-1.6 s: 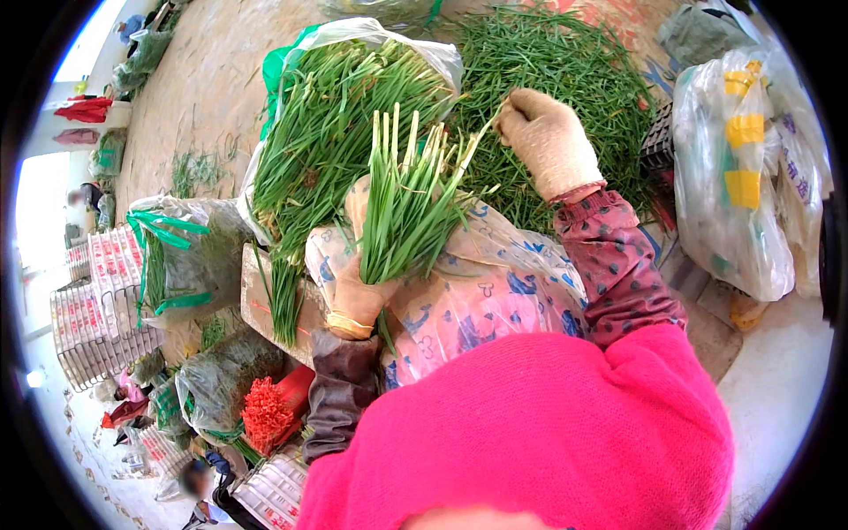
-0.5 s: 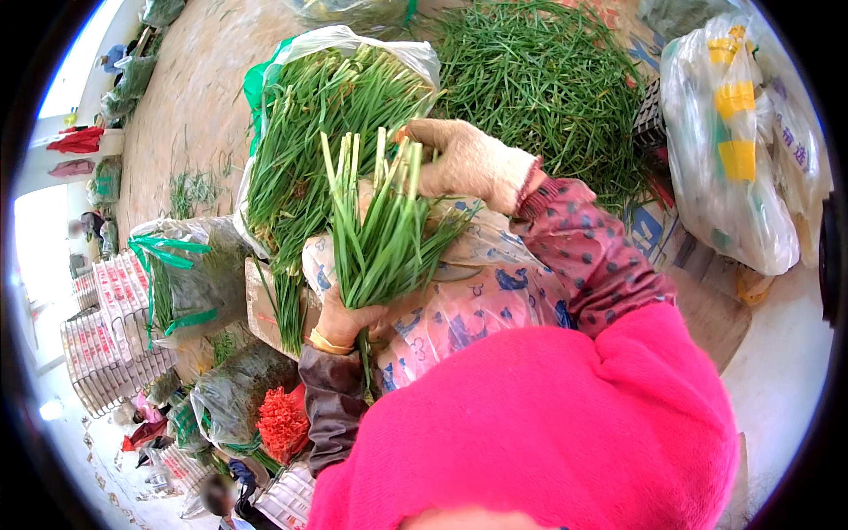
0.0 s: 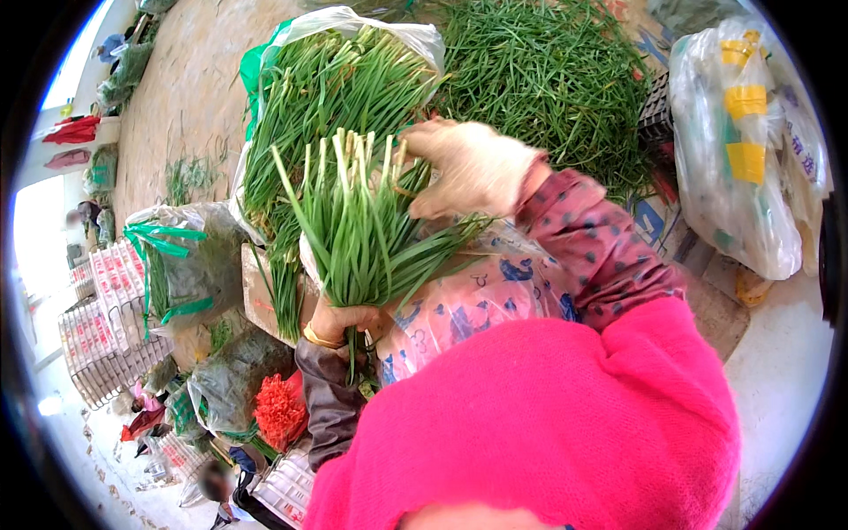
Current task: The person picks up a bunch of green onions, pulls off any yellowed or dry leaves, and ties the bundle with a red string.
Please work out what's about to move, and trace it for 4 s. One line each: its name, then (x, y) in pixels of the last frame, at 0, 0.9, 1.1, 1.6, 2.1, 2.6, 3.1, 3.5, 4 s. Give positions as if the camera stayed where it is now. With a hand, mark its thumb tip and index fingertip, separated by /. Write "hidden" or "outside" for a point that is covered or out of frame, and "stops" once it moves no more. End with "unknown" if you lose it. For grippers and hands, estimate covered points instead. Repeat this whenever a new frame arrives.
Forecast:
bunch of green onions: (360, 238) (348, 250) (342, 244) (355, 240) (368, 250) (369, 254) (371, 256) (360, 255) (363, 263)
left hand: (373, 313)/(372, 284) (359, 327)/(366, 297) (357, 319)/(362, 296) (365, 307)/(374, 290) (368, 324)/(382, 305) (367, 319)/(386, 301) (365, 326)/(386, 303) (356, 326)/(377, 299) (362, 329)/(380, 311)
right hand: (425, 190)/(410, 154) (455, 123)/(451, 125) (475, 127)/(480, 126) (413, 136)/(412, 137) (482, 106)/(480, 84) (387, 95)/(371, 83) (387, 83)/(390, 87) (449, 191)/(435, 167) (445, 120)/(437, 125)

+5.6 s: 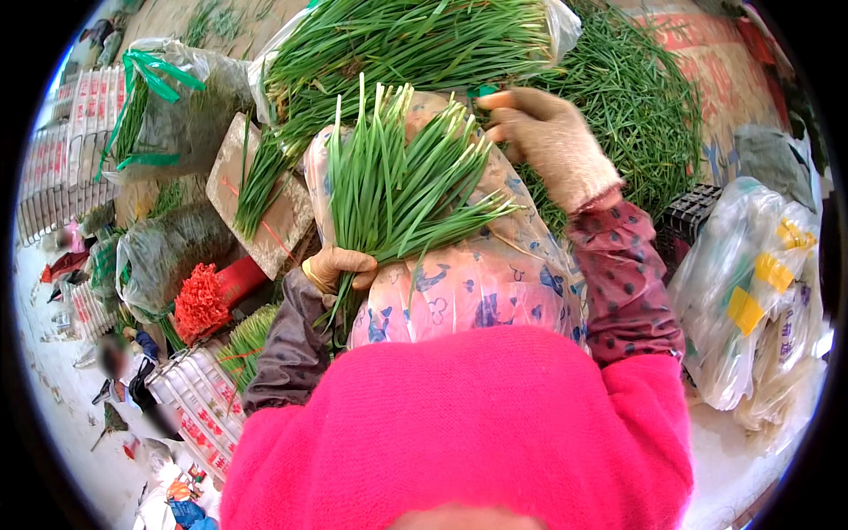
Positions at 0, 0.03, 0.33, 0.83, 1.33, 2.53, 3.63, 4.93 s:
bunch of green onions: (387, 189) (387, 188) (388, 191) (397, 182) (405, 180) (437, 211) (433, 205) (420, 198)
left hand: (371, 265)/(389, 241) (371, 266)/(390, 242) (375, 268)/(393, 244) (386, 260)/(401, 229) (387, 252)/(401, 229) (339, 283)/(363, 214) (432, 251)/(425, 200) (423, 232)/(416, 191)
right hand: (509, 117)/(496, 104) (484, 118)/(466, 112) (421, 160)/(413, 163) (487, 101)/(459, 118) (643, 85)/(607, 82) (518, 84)/(436, 99) (482, 143)/(477, 135) (483, 140)/(482, 136)

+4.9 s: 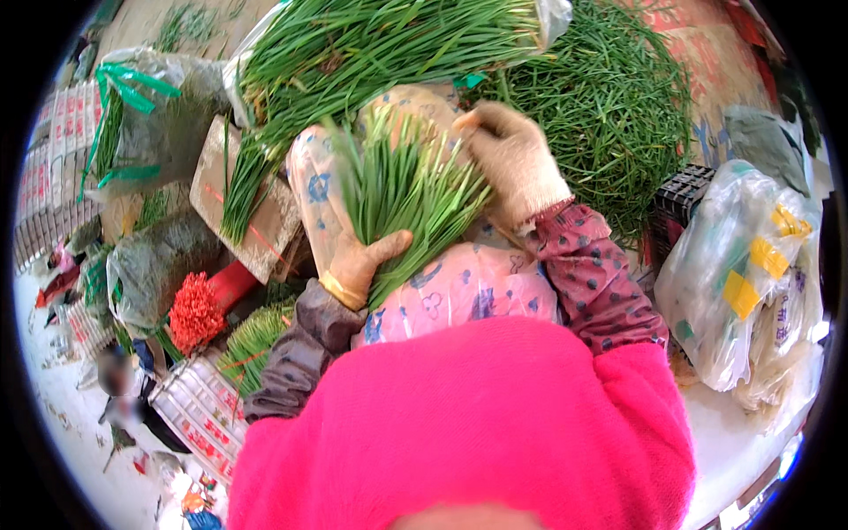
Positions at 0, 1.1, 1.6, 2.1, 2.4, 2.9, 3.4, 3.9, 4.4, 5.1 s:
bunch of green onions: (404, 201) (402, 201) (385, 195) (372, 197) (370, 202) (377, 199) (368, 202) (374, 202) (393, 203) (381, 221)
left hand: (411, 237)/(400, 194) (405, 240)/(390, 190) (394, 228)/(373, 181) (374, 227)/(348, 182) (369, 223)/(349, 185) (386, 231)/(345, 180) (390, 236)/(347, 180) (376, 222)/(375, 176) (374, 236)/(395, 183) (315, 200)/(353, 170)
right hand: (466, 136)/(464, 131) (570, 96)/(596, 79) (453, 228)/(442, 219) (450, 203)/(448, 192) (457, 242)/(452, 251) (476, 148)/(469, 134) (421, 152)/(430, 148) (488, 97)/(488, 97) (466, 156)/(459, 135) (388, 157)/(388, 133)

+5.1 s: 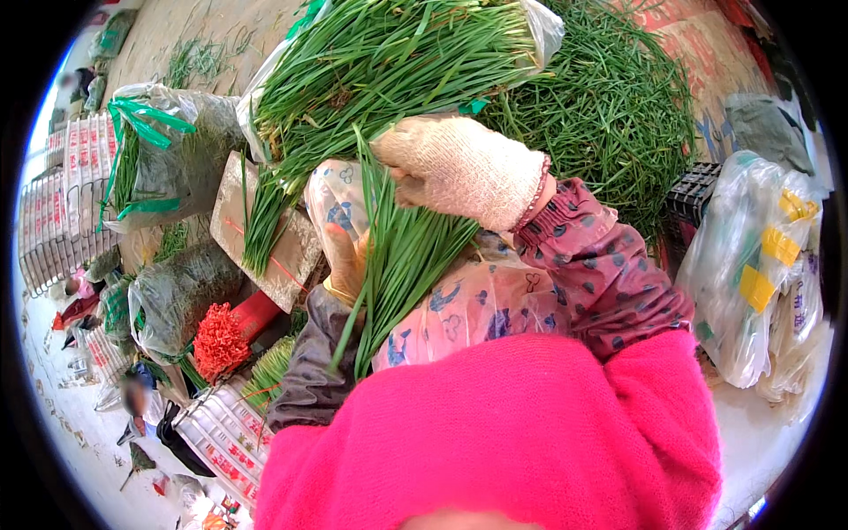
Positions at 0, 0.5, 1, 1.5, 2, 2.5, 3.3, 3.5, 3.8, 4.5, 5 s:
bunch of green onions: (401, 248) (428, 226) (416, 225) (403, 228) (420, 229) (437, 231) (430, 232) (430, 230) (418, 232) (415, 238) (395, 236)
left hand: (337, 230)/(372, 199) (425, 257)/(426, 228) (392, 251)/(419, 241) (394, 257)/(411, 224) (415, 261)/(431, 237) (429, 264)/(441, 235) (403, 251)/(422, 233) (401, 252)/(427, 231) (422, 274)/(413, 231) (426, 281)/(417, 235) (410, 277)/(400, 219)
right hand: (404, 187)/(402, 164) (454, 68)/(451, 72) (499, 130)/(496, 131) (469, 212)/(472, 226) (501, 111)/(493, 112) (388, 144)/(408, 146) (463, 117)/(459, 86) (466, 180)/(449, 136) (453, 95)/(450, 76) (409, 88)/(404, 58) (444, 200)/(449, 193)

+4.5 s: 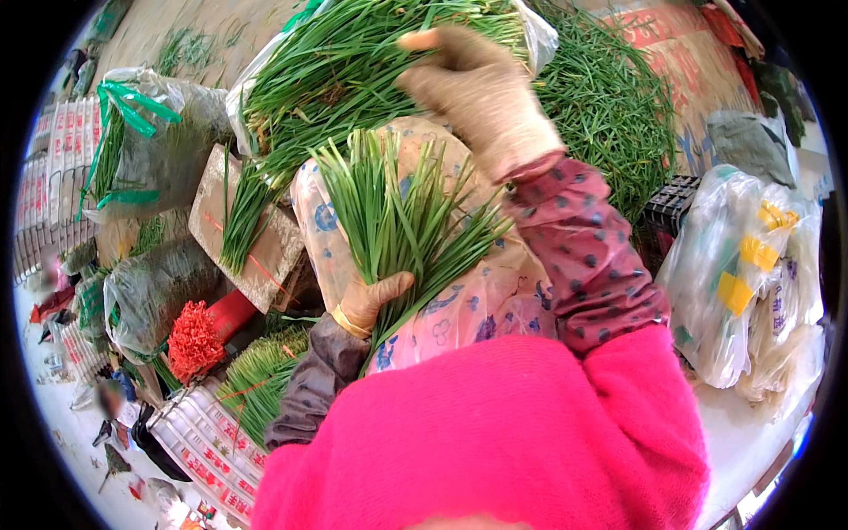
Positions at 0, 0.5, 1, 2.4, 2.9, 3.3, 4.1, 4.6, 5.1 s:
bunch of green onions: (400, 238) (383, 235) (389, 235) (388, 239) (395, 236) (399, 232) (384, 239) (373, 242) (381, 243)
left hand: (411, 281)/(402, 236) (398, 276)/(387, 219) (387, 273)/(387, 227) (383, 281)/(389, 236) (398, 283)/(397, 235) (386, 277)/(398, 248) (370, 284)/(380, 234) (385, 293)/(369, 232) (373, 282)/(350, 223)
right hand: (409, 87)/(405, 57) (434, 201)/(438, 194) (451, 160)/(441, 107) (589, 19)/(585, 3) (440, 184)/(427, 175) (476, 118)/(472, 113) (485, 268)/(489, 275) (438, 206)/(444, 189) (481, 221)/(467, 215)

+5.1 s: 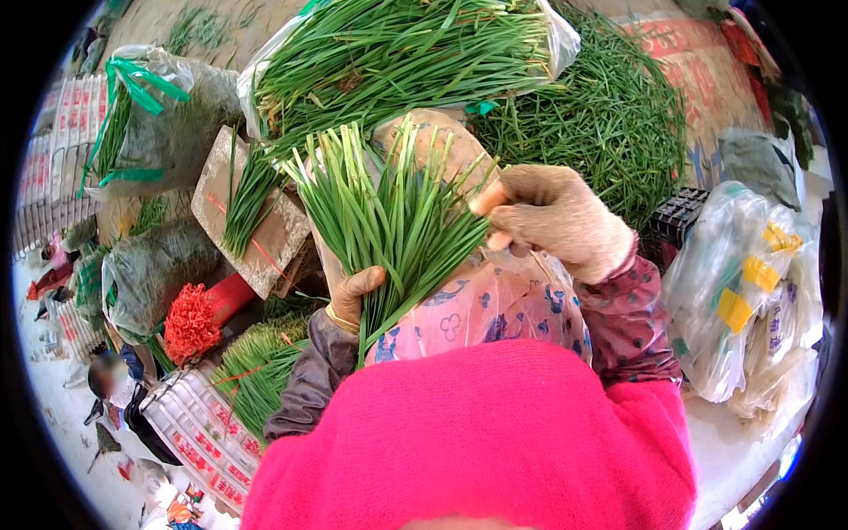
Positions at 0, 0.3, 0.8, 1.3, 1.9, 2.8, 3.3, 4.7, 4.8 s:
left hand: (381, 274)/(360, 212) (380, 274)/(361, 212) (379, 268)/(365, 212) (393, 269)/(400, 223) (397, 275)/(370, 203) (393, 286)/(357, 212) (389, 290)/(358, 217) (386, 283)/(353, 211) (389, 284)/(356, 210)
right hand: (498, 221)/(483, 213) (451, 211)/(449, 215) (461, 200)/(460, 187) (542, 274)/(541, 286) (468, 209)/(465, 194) (575, 134)/(581, 96) (499, 174)/(490, 163) (526, 276)/(524, 282) (595, 200)/(583, 176)

